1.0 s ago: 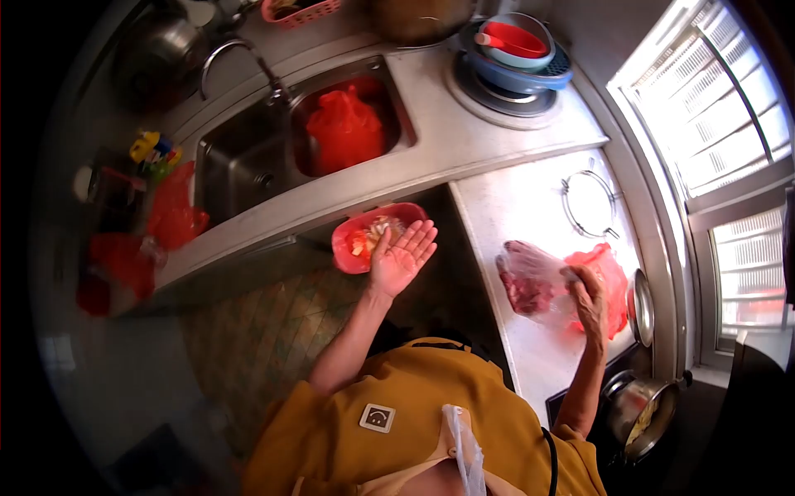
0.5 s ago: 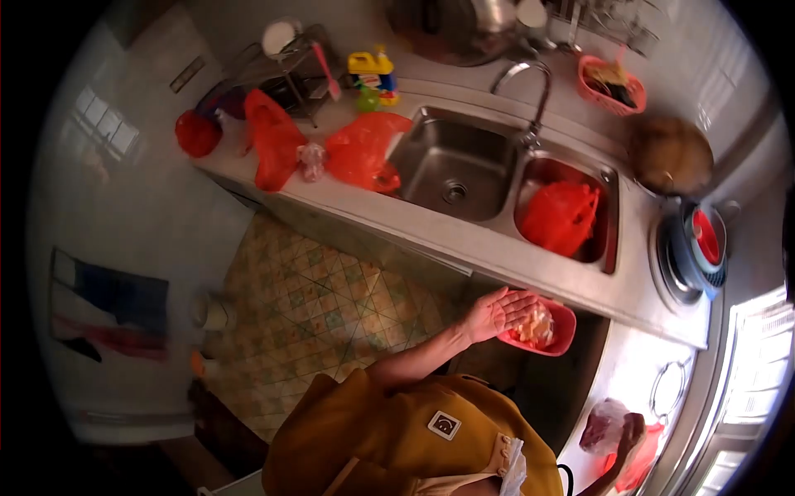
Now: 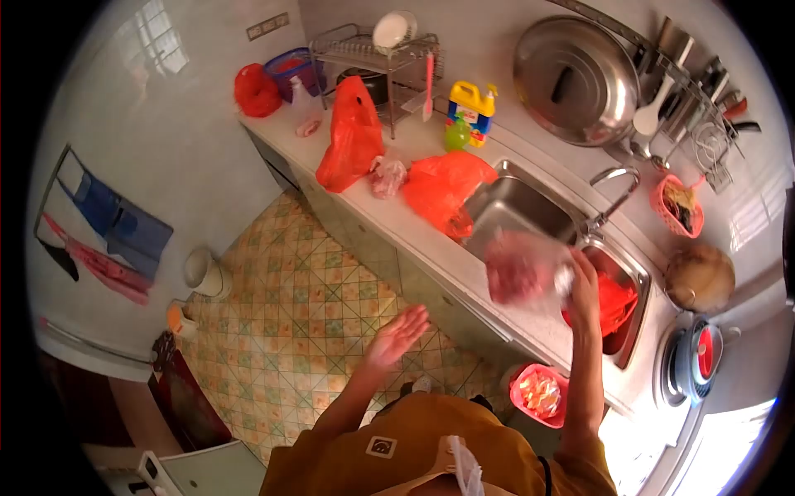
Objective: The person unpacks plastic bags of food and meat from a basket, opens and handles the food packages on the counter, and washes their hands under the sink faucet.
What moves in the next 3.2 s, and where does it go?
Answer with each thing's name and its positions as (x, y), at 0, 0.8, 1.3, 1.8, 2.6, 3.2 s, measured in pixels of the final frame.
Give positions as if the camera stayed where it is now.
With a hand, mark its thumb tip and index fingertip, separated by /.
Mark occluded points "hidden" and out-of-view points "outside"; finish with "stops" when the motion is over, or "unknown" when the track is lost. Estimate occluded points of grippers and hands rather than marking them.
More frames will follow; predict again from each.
clear plastic bag of meat: (524, 269) (440, 185) (446, 185) (441, 171) (454, 166) (454, 166)
left hand: (401, 315)/(415, 304) (395, 293)/(399, 283) (481, 226)/(488, 215) (442, 207)/(449, 196) (566, 198)/(564, 206) (563, 214)/(559, 214)
right hand: (568, 262)/(563, 249) (446, 200)/(450, 187) (573, 235)/(573, 226) (613, 230)/(618, 224) (550, 208)/(552, 204) (556, 203)/(551, 210)

